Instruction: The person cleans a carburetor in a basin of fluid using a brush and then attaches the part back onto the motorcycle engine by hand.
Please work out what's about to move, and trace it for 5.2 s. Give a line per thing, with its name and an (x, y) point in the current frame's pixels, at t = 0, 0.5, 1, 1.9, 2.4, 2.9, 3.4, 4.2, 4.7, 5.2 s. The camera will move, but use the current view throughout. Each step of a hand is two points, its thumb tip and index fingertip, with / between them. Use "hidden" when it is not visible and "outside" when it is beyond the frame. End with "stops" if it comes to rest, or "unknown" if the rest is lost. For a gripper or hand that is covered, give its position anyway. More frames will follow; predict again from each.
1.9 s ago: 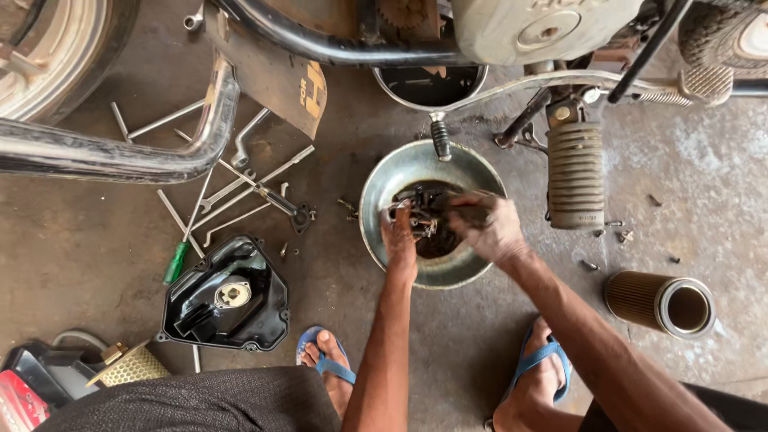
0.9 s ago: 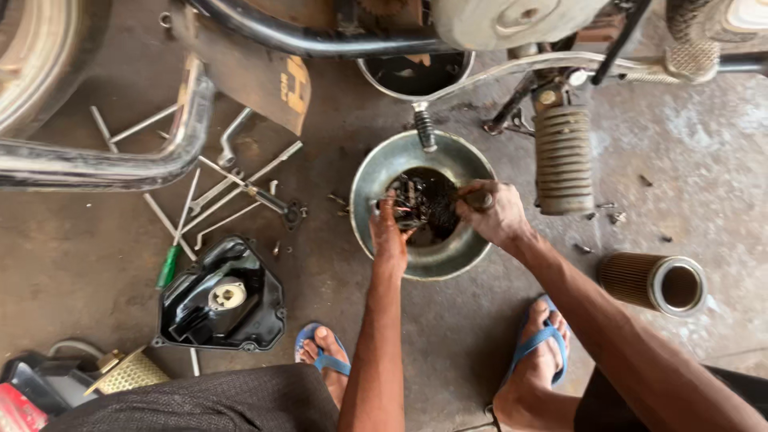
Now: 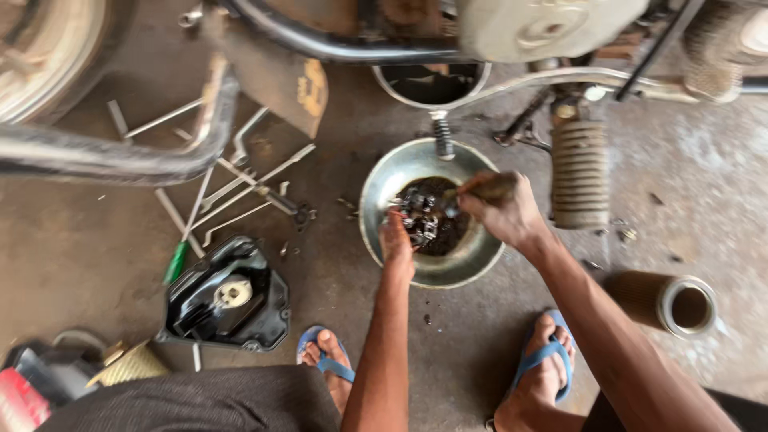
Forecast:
metal carburetor: (414, 223) (411, 218) (413, 209) (405, 209) (402, 205) (404, 204) (401, 206) (399, 210) (408, 223) (403, 222)
wooden-handled cleaning brush: (475, 194) (466, 205) (460, 237) (468, 210) (469, 218) (476, 236) (451, 232) (474, 220) (481, 196) (456, 205)
left hand: (392, 210)/(401, 217) (393, 208)/(391, 216) (405, 200)/(399, 203) (403, 201)/(388, 203) (397, 196)/(381, 196) (399, 198)/(376, 197) (391, 200)/(367, 207) (388, 198)/(368, 208) (384, 205)/(412, 203) (378, 209)/(413, 204)
right hand: (456, 204)/(450, 198) (453, 213)/(450, 204) (455, 234)/(458, 223) (465, 207)/(466, 212) (463, 210)/(462, 213) (463, 237)/(464, 237) (453, 220)/(450, 223) (458, 216)/(461, 216) (471, 207)/(461, 207) (453, 213)/(453, 203)

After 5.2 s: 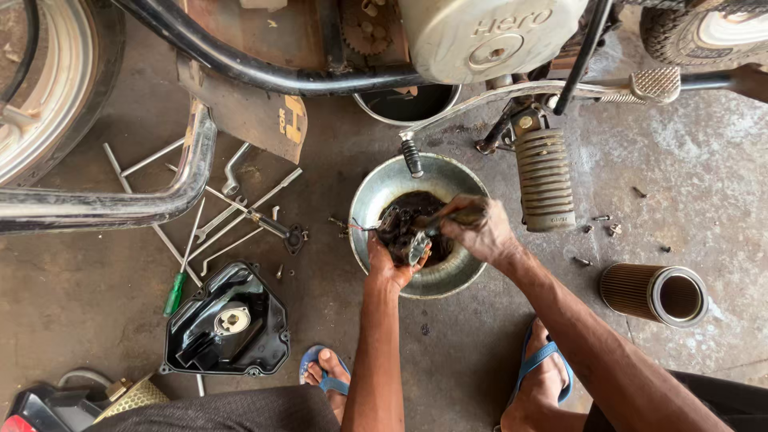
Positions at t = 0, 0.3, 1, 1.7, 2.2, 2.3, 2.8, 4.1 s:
metal carburetor: (401, 238) (400, 238) (405, 231) (414, 231) (411, 234) (409, 233) (417, 242) (410, 226)
wooden-handled cleaning brush: (449, 220) (447, 221) (467, 235) (439, 207) (450, 234) (466, 209) (451, 219) (460, 252)
left hand: (376, 227)/(409, 220) (377, 226)/(407, 218) (379, 215)/(406, 215) (390, 217)/(407, 220) (386, 219)/(409, 222) (382, 219)/(407, 220) (391, 223)/(416, 231) (392, 219)/(396, 215)
right hand: (446, 227)/(446, 217) (444, 229)/(439, 220) (459, 245)/(458, 231) (439, 224)/(429, 208) (445, 233)/(436, 229) (466, 215)/(457, 210) (446, 221)/(443, 219) (457, 257)/(455, 240)

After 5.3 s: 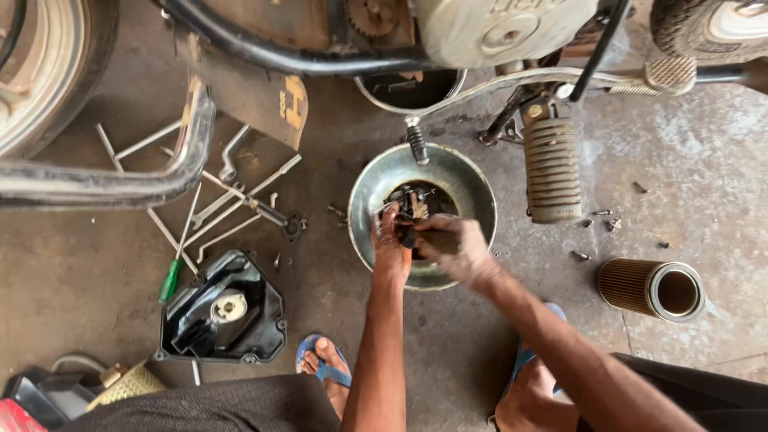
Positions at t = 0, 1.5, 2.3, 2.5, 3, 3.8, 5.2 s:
wooden-handled cleaning brush: (430, 239) (439, 225) (448, 212) (446, 228) (463, 220) (476, 199) (473, 205)
left hand: (391, 214)/(384, 206) (397, 210)/(377, 206) (397, 205)/(372, 210) (399, 203)/(375, 203) (381, 202)/(386, 208) (369, 218)/(404, 215) (379, 192)/(402, 192)
right hand: (431, 225)/(425, 216) (426, 235)/(422, 218) (437, 234)/(434, 221) (431, 238)/(427, 221) (449, 233)/(443, 227) (472, 196)/(467, 198) (458, 204)/(461, 198)

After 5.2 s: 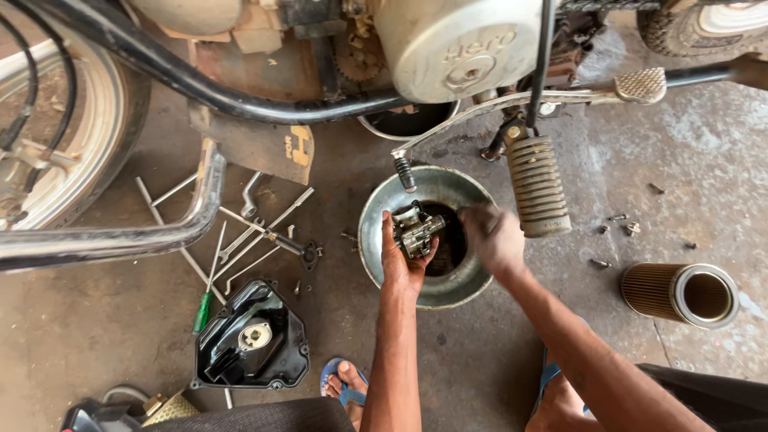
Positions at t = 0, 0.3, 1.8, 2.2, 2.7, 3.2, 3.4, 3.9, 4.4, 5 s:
metal carburetor: (415, 230) (412, 233) (401, 240) (407, 249) (414, 251) (413, 258) (414, 265) (406, 240) (403, 236) (400, 234)
wooden-handled cleaning brush: (478, 221) (466, 234) (480, 209) (462, 199) (458, 213) (473, 239) (465, 212) (459, 244) (455, 230) (467, 223)
left hand: (383, 215)/(407, 214) (383, 219)/(402, 221) (372, 228)/(399, 227) (379, 229)/(402, 232) (388, 230)/(409, 235) (387, 239)/(408, 233) (390, 241)/(405, 238) (373, 229)/(400, 223) (365, 232)/(399, 221) (364, 233)/(396, 218)
right hand: (463, 220)/(466, 215) (458, 243)/(456, 236) (496, 200)/(492, 199) (463, 207)/(458, 202) (446, 229)/(444, 223) (462, 238)/(457, 240) (492, 198)/(485, 198) (455, 247)/(455, 239) (451, 229)/(449, 228) (459, 221)/(457, 220)

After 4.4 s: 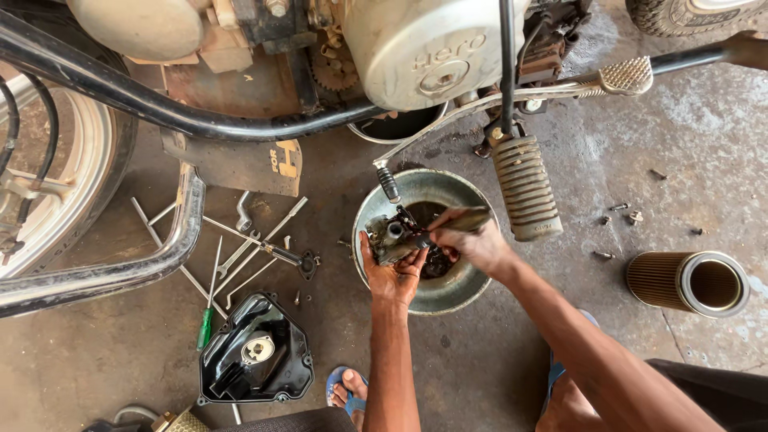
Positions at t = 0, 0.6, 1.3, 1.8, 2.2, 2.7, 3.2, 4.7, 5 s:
metal carburetor: (396, 238) (392, 236) (402, 234) (399, 227) (398, 227) (395, 227) (393, 238) (411, 204) (432, 194)
wooden-handled cleaning brush: (446, 229) (459, 220) (433, 205) (445, 272) (447, 227) (459, 204) (460, 215) (500, 263) (500, 263)
left hand: (357, 237)/(392, 223) (356, 239)/(388, 220) (372, 226)/(393, 215) (377, 226)/(394, 216) (381, 228)/(394, 220) (376, 227)/(382, 221) (369, 235)/(387, 228) (437, 211)/(393, 189) (462, 221)/(421, 173)
right hand: (442, 229)/(440, 228) (450, 220)/(449, 218) (403, 205)/(410, 190) (443, 259)/(445, 255) (436, 222)/(441, 215) (441, 216)/(441, 219) (449, 224)/(449, 216) (479, 237)/(482, 237) (445, 341)/(436, 342)

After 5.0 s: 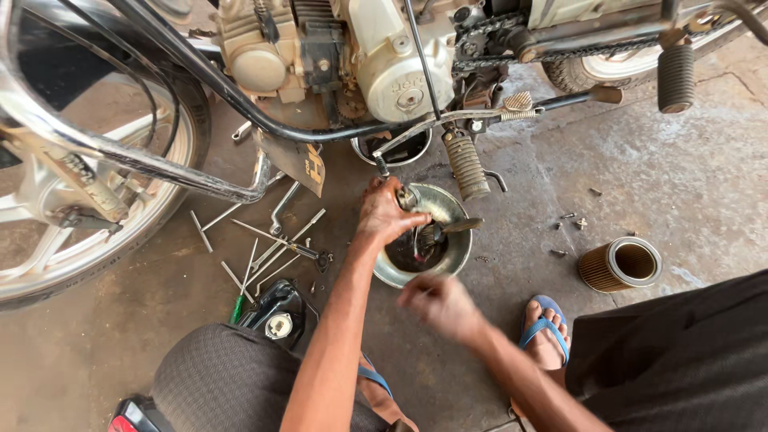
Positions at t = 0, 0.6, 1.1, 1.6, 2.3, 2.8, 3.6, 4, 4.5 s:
metal carburetor: (406, 202) (398, 181) (423, 178) (391, 171) (342, 161) (345, 169) (385, 241) (382, 245) (378, 244)
wooden-handled cleaning brush: (455, 227) (455, 227) (455, 227) (455, 227) (455, 227) (455, 227) (418, 245) (411, 213) (401, 212)
left hand: (428, 221)/(398, 188) (430, 209)/(389, 161) (449, 218)/(408, 138) (405, 172)/(385, 155) (349, 155)/(331, 143) (320, 152)/(325, 150) (371, 225)/(374, 228) (371, 228)/(373, 236) (374, 230)/(372, 240)
right hand: (412, 304)/(405, 306) (425, 335)/(428, 319) (441, 180)/(420, 173) (415, 176)/(407, 171) (424, 253)/(421, 263) (445, 262)/(444, 265) (423, 261)/(423, 256) (427, 233)/(424, 232) (400, 241)/(400, 229)

